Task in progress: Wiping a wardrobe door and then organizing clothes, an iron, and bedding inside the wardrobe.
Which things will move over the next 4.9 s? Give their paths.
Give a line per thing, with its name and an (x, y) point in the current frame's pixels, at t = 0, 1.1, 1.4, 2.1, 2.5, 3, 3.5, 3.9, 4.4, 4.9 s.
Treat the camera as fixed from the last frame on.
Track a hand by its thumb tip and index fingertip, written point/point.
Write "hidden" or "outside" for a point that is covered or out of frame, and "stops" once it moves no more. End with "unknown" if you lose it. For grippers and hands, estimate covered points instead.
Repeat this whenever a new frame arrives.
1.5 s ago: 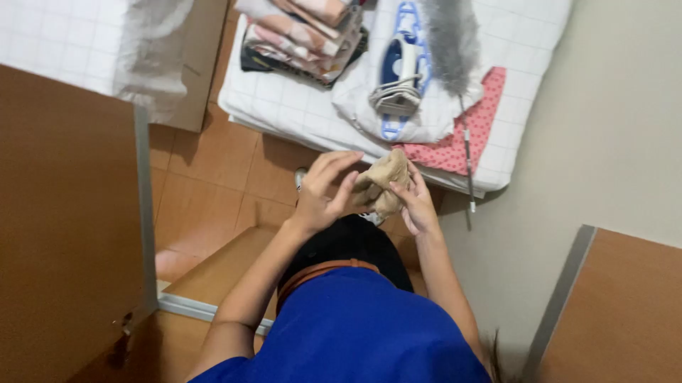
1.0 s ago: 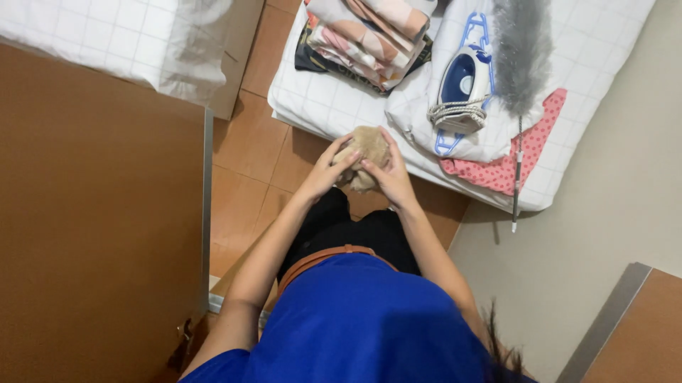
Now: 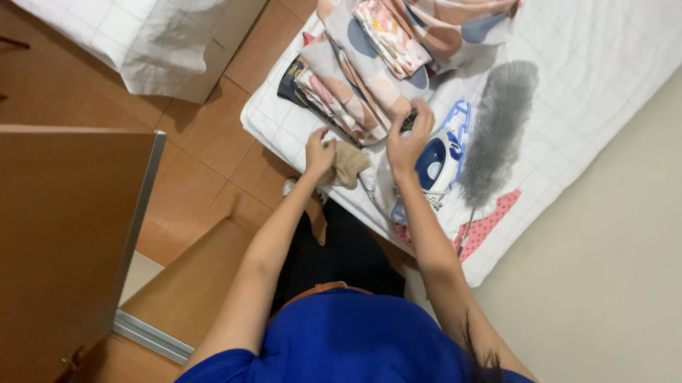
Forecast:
folded peach and blue geometric sheet: (360, 74) (323, 44) (311, 58) (294, 174) (197, 307) outside outside outside outside outside
left hand: (334, 138)/(328, 127) (330, 81)/(321, 69) (320, 85)/(340, 99) (264, 189)/(274, 186) (194, 311)/(176, 300) outside outside outside outside outside
right hand: (401, 114)/(414, 101) (357, 90)/(350, 54) (345, 118)/(339, 82) (356, 165)/(354, 167) (237, 289)/(223, 260) outside outside outside outside outside

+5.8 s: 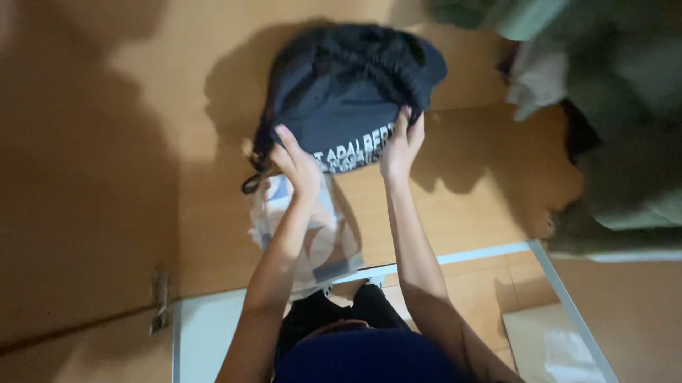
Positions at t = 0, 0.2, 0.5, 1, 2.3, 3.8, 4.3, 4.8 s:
folded peach and blue geometric sheet: (309, 234) (309, 234) (309, 234) (309, 234) (309, 234) (247, 166) (212, 169) (201, 147)
black drawstring bag with white lettering: (350, 98) (429, 142) (472, 189) (529, 184) (400, 94) stops
left hand: (280, 128)/(295, 136) (361, 147)/(362, 143) (408, 177)/(409, 187) (463, 171)/(450, 158) (448, 143)/(436, 128) (198, 164)/(192, 161) (186, 147)/(152, 137) (180, 129)/(161, 113)
right hand: (406, 108)/(403, 94) (473, 159)/(473, 146) (509, 213)/(509, 201) (531, 220)/(508, 212) (496, 174)/(521, 176) (264, 147)/(272, 135) (229, 151)/(238, 130) (208, 138)/(218, 106)

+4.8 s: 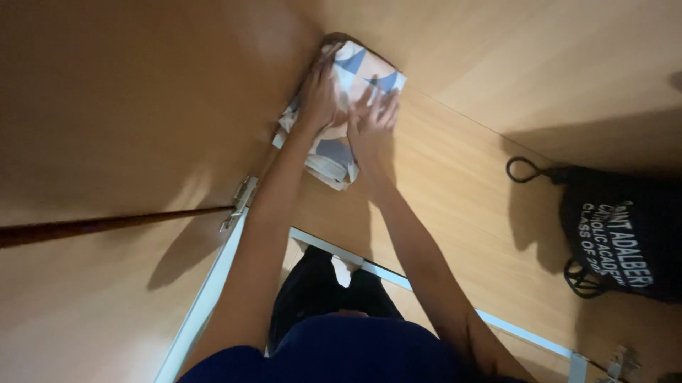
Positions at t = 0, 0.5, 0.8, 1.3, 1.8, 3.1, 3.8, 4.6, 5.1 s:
folded peach and blue geometric sheet: (343, 112) (342, 117) (330, 114) (334, 108) (306, 124) stops
left hand: (334, 80)/(329, 55) (328, 86)/(321, 58) (322, 117)/(307, 81) (322, 123)/(314, 98) (445, 281)/(460, 257) outside outside outside outside
right hand: (357, 110)/(386, 87) (316, 180)/(342, 129) (310, 180)/(328, 122) (310, 183)/(334, 144) (420, 293)/(471, 294) outside outside outside outside

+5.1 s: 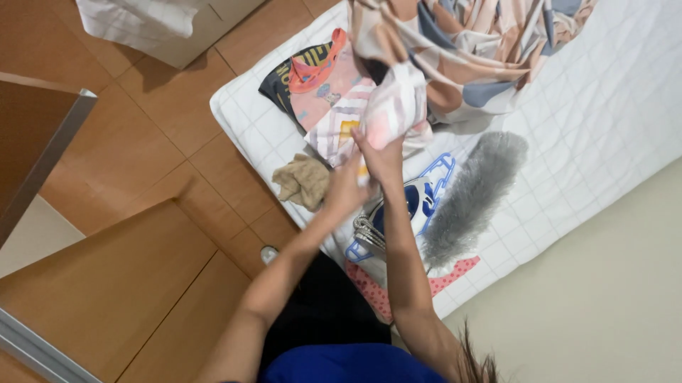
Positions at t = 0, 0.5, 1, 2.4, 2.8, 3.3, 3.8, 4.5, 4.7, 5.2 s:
folded pink and white striped linen: (389, 115) (360, 178) (316, 163) (358, 169) (347, 208) (268, 267) (161, 358) outside outside outside
left hand: (374, 183)/(364, 146) (325, 162)/(326, 150) (295, 184)/(293, 161) (354, 153)/(353, 139) (323, 215)/(326, 196) (207, 331)/(212, 309) outside outside outside outside
right hand: (369, 129)/(405, 120) (388, 198)/(380, 184) (373, 142)/(366, 138) (400, 171)/(387, 164) (379, 224)/(381, 191) (267, 322)/(248, 280) outside outside outside outside

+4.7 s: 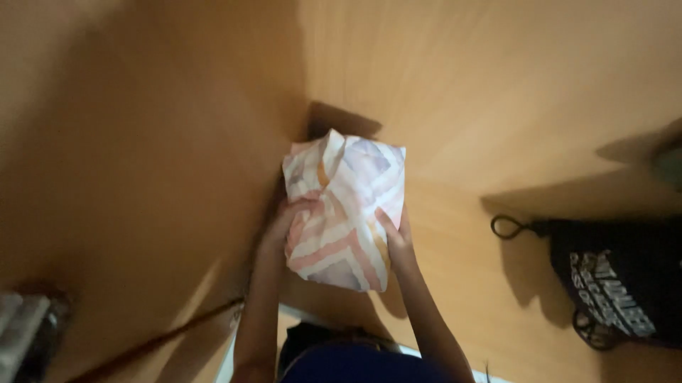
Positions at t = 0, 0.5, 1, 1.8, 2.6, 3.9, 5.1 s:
folded pink and white striped linen: (343, 211) (349, 138) (343, 146) (326, 148) stops
left hand: (316, 162)/(319, 153) (352, 137)/(329, 87) (343, 125)/(337, 99) (342, 151)/(333, 124) outside outside outside
right hand: (380, 211)/(393, 186) (369, 144)/(388, 127) (351, 137)/(360, 112) (375, 168)/(395, 147) outside outside outside

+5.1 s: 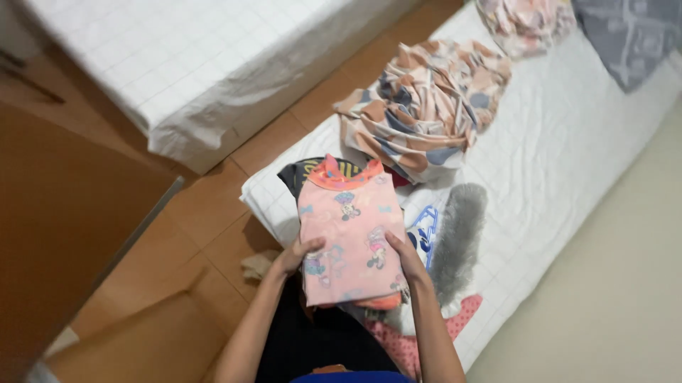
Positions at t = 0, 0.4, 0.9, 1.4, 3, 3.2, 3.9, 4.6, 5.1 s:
stack of folded shirts with pink top: (350, 234) (263, 319) outside outside outside outside outside outside outside
left hand: (322, 242)/(327, 220) (239, 329)/(249, 301) outside outside outside outside outside outside outside
right hand: (388, 233)/(385, 218) (302, 279)/(293, 263) outside outside outside outside outside outside outside

